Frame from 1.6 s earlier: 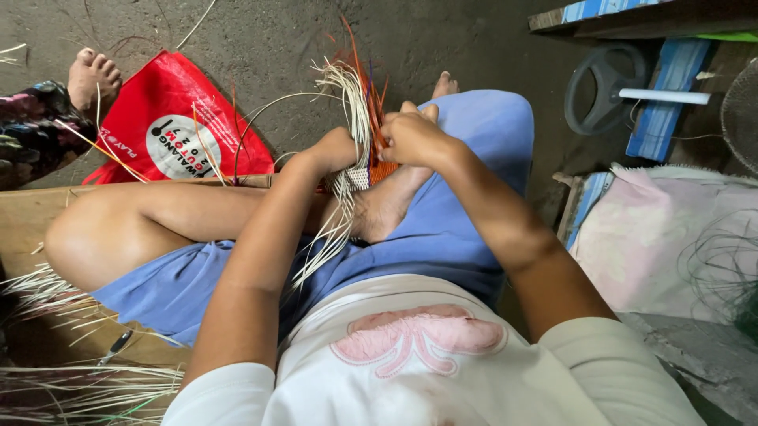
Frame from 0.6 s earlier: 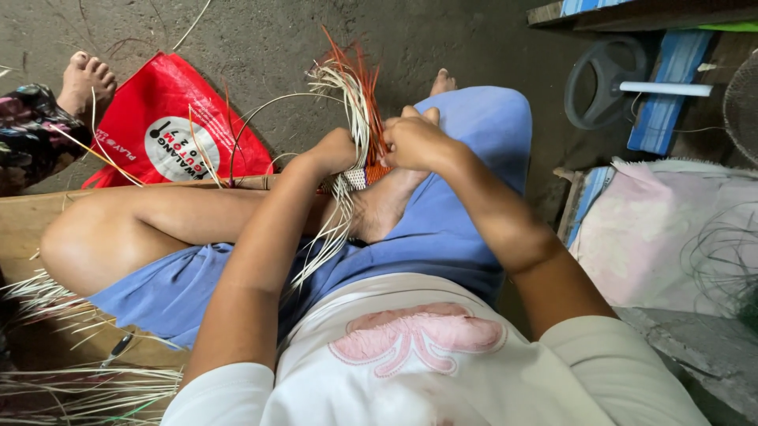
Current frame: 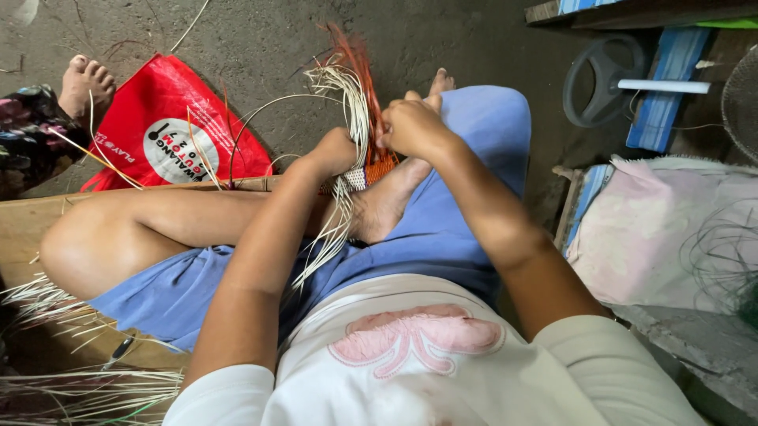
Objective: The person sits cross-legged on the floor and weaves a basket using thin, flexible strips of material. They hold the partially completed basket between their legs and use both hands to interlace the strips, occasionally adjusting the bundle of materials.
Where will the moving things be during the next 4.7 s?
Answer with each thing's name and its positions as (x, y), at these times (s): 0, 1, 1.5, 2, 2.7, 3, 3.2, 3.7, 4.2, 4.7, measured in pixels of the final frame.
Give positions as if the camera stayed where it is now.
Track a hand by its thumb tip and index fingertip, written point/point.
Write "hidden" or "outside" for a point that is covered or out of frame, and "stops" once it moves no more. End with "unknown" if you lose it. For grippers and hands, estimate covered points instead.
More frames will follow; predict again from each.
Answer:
partly woven basket of white and orange strips: (361, 174) (361, 173) (359, 174) (358, 175) (361, 177) (362, 176) (362, 176) (363, 180) (363, 184) (359, 194)
left hand: (372, 152)/(370, 151) (376, 152)/(368, 152) (376, 151)/(370, 151) (370, 152)/(364, 151) (379, 149)/(371, 152) (383, 145)/(373, 147) (381, 143)/(370, 143) (386, 137)/(373, 134) (383, 132)/(367, 127) (369, 114)/(358, 107)
right hand: (379, 142)/(389, 137) (372, 119)/(379, 116) (382, 154)/(388, 151) (379, 141)/(384, 135) (376, 124)/(381, 121) (382, 136)/(389, 138) (384, 143)/(389, 144) (377, 119)/(380, 116) (380, 158)/(391, 147) (360, 152)/(378, 121)

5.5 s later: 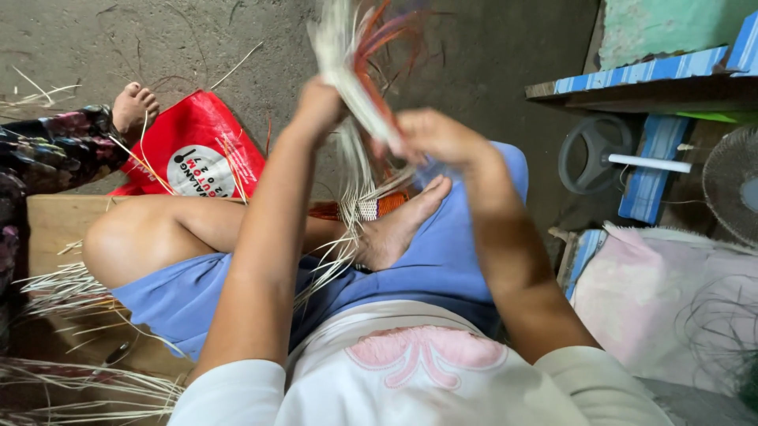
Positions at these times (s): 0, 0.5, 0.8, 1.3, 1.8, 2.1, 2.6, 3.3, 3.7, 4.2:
partly woven basket of white and orange strips: (370, 204) (359, 206) (362, 207) (361, 203) (365, 197) (367, 191) (372, 187) (367, 183) (355, 188) (350, 191)
left hand: (352, 96)/(356, 95) (324, 61)/(327, 56) (292, 53)/(290, 47) (263, 62)/(259, 35) (394, 102)/(404, 81) (491, 207)/(463, 132) (518, 243)/(526, 234) (428, 178)/(427, 159) (398, 191)/(395, 173) (397, 200)/(391, 188)
right hand: (395, 139)/(383, 140) (400, 173)/(374, 175) (474, 208)/(443, 226) outside (473, 64)/(466, 52) (468, 37)/(466, 22) (487, 30)/(469, 14) (412, 216)/(406, 206) (392, 157)/(397, 160) (396, 168)/(398, 169)

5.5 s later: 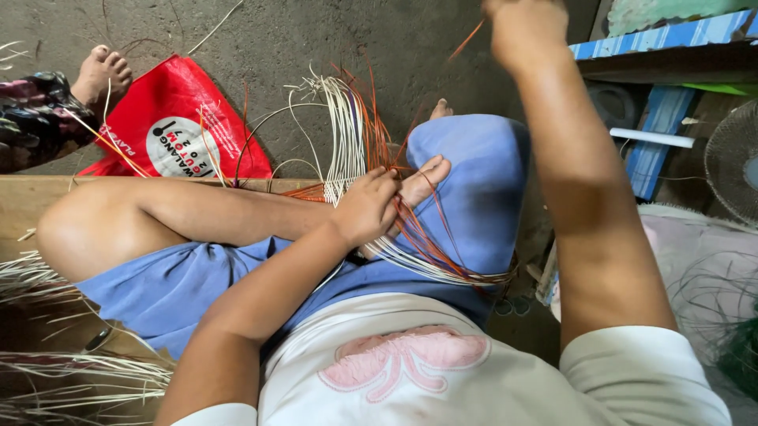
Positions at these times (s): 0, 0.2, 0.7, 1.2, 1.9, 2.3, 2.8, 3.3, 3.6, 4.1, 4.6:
partly woven basket of white and orange strips: (352, 185) (352, 188) (369, 181) (367, 180) (372, 189) (371, 190) (369, 175) (373, 181) (371, 184) stops
left hand: (396, 206)/(397, 188) (399, 221)/(411, 204) (389, 140)/(383, 129) (388, 145)/(380, 131) (381, 157)/(381, 151) (407, 161)/(398, 150) (445, 20)/(464, 19) (390, 146)/(384, 141) (379, 149)/(379, 142) (378, 148)/(378, 140) (384, 152)/(379, 143)
right hand: (503, 39)/(489, 37) (417, 137)/(409, 122) (399, 157)/(399, 155) (397, 158)/(397, 152) (395, 162)/(391, 161) (405, 158)/(403, 158) (403, 155)/(401, 159) (394, 158)/(395, 154) (392, 156)/(388, 153) (395, 158)/(389, 155) (389, 161)/(386, 160)

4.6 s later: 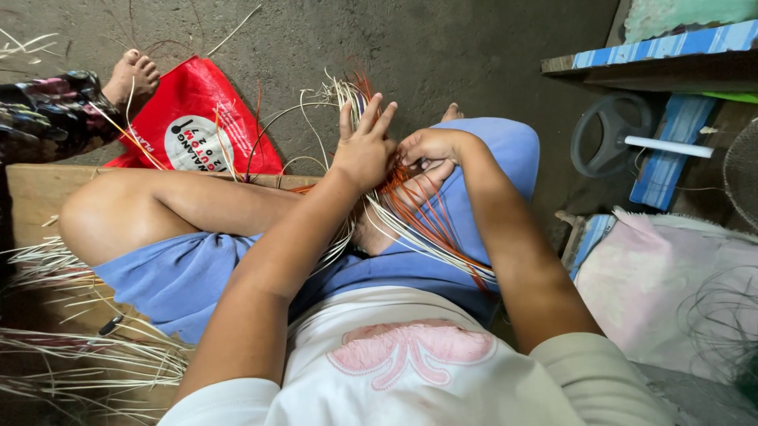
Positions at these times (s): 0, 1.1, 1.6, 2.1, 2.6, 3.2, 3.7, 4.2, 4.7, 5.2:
partly woven basket of white and orange strips: (379, 189) (390, 181) (384, 190) (383, 192) (382, 191) (376, 182) (383, 193) (384, 196) (362, 188) (360, 189)
left hand: (397, 157)/(392, 147) (510, 56)/(519, 61) (401, 153)/(395, 147) (399, 154)/(405, 142) (396, 159)/(393, 145) (502, 113)/(495, 114) (409, 151)/(401, 149) (410, 163)/(403, 153) (306, 202)/(295, 205) (301, 205)/(293, 210)
right hand: (402, 166)/(399, 164) (407, 156)/(407, 157) (410, 157)/(408, 154) (404, 165)/(396, 158) (404, 161)/(396, 158) (413, 153)/(412, 152) (414, 157)/(412, 154) (408, 160)/(403, 155) (403, 163)/(400, 158) (406, 166)/(402, 162)

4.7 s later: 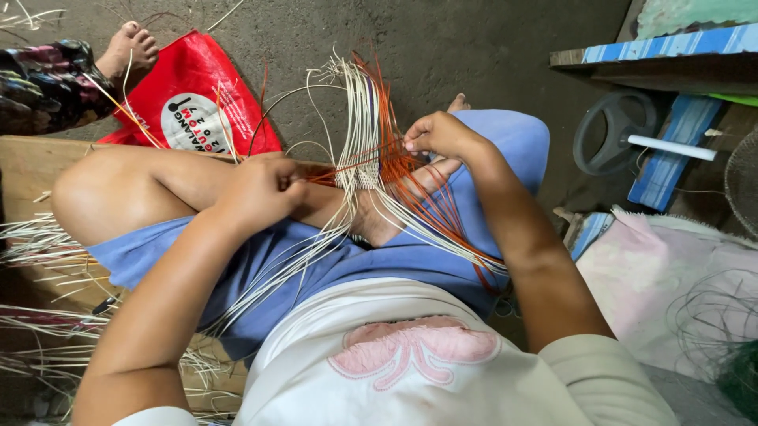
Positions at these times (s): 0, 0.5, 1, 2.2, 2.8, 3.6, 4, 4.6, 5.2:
partly woven basket of white and orange strips: (365, 174) (363, 175) (353, 173) (354, 164) (354, 165) (357, 162) (353, 165) (345, 160) (355, 149)
left hand: (307, 186)/(296, 189) (302, 189)/(294, 194) (216, 204)/(208, 217) (298, 146)/(301, 134) (316, 138)/(312, 136) (312, 137)/(313, 139) (315, 152)/(316, 158) (320, 152)/(326, 150) (279, 140)/(272, 139)
right hand: (408, 150)/(405, 145) (410, 154)/(406, 150) (380, 129)/(375, 126) (329, 132)/(332, 133) (334, 147)/(338, 141) (336, 143)/(344, 137) (337, 131)/(341, 130) (342, 147)/(344, 144) (401, 131)/(400, 128)

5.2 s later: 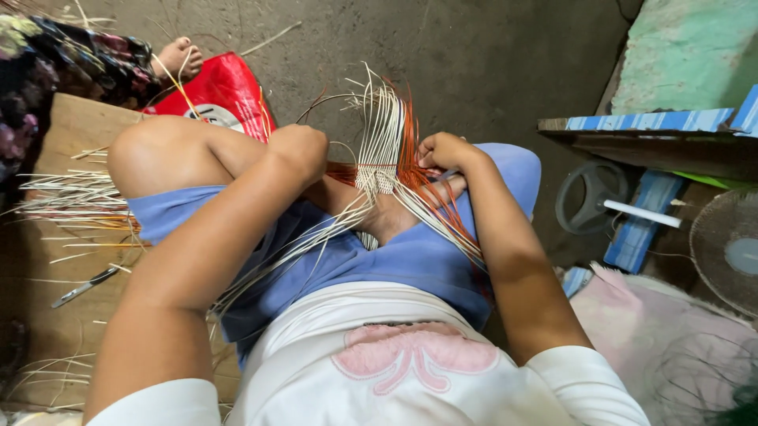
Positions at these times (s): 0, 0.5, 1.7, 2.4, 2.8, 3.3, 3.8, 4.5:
partly woven basket of white and orange strips: (378, 178) (380, 171) (385, 168) (386, 172) (390, 191) (379, 181) stops
left hand: (318, 158)/(311, 157) (287, 156)/(284, 155) (151, 110)/(146, 107) (152, 227)/(141, 205) (107, 166)/(98, 175) (365, 169)/(361, 157) (366, 173)/(364, 164) (371, 164)/(368, 162)
right hand: (418, 168)/(417, 166) (406, 151)/(421, 159) (428, 150)/(430, 156) (424, 161)/(426, 160) (431, 162)/(433, 159) (380, 183)/(376, 180) (373, 157)/(374, 157) (379, 160)/(380, 153)

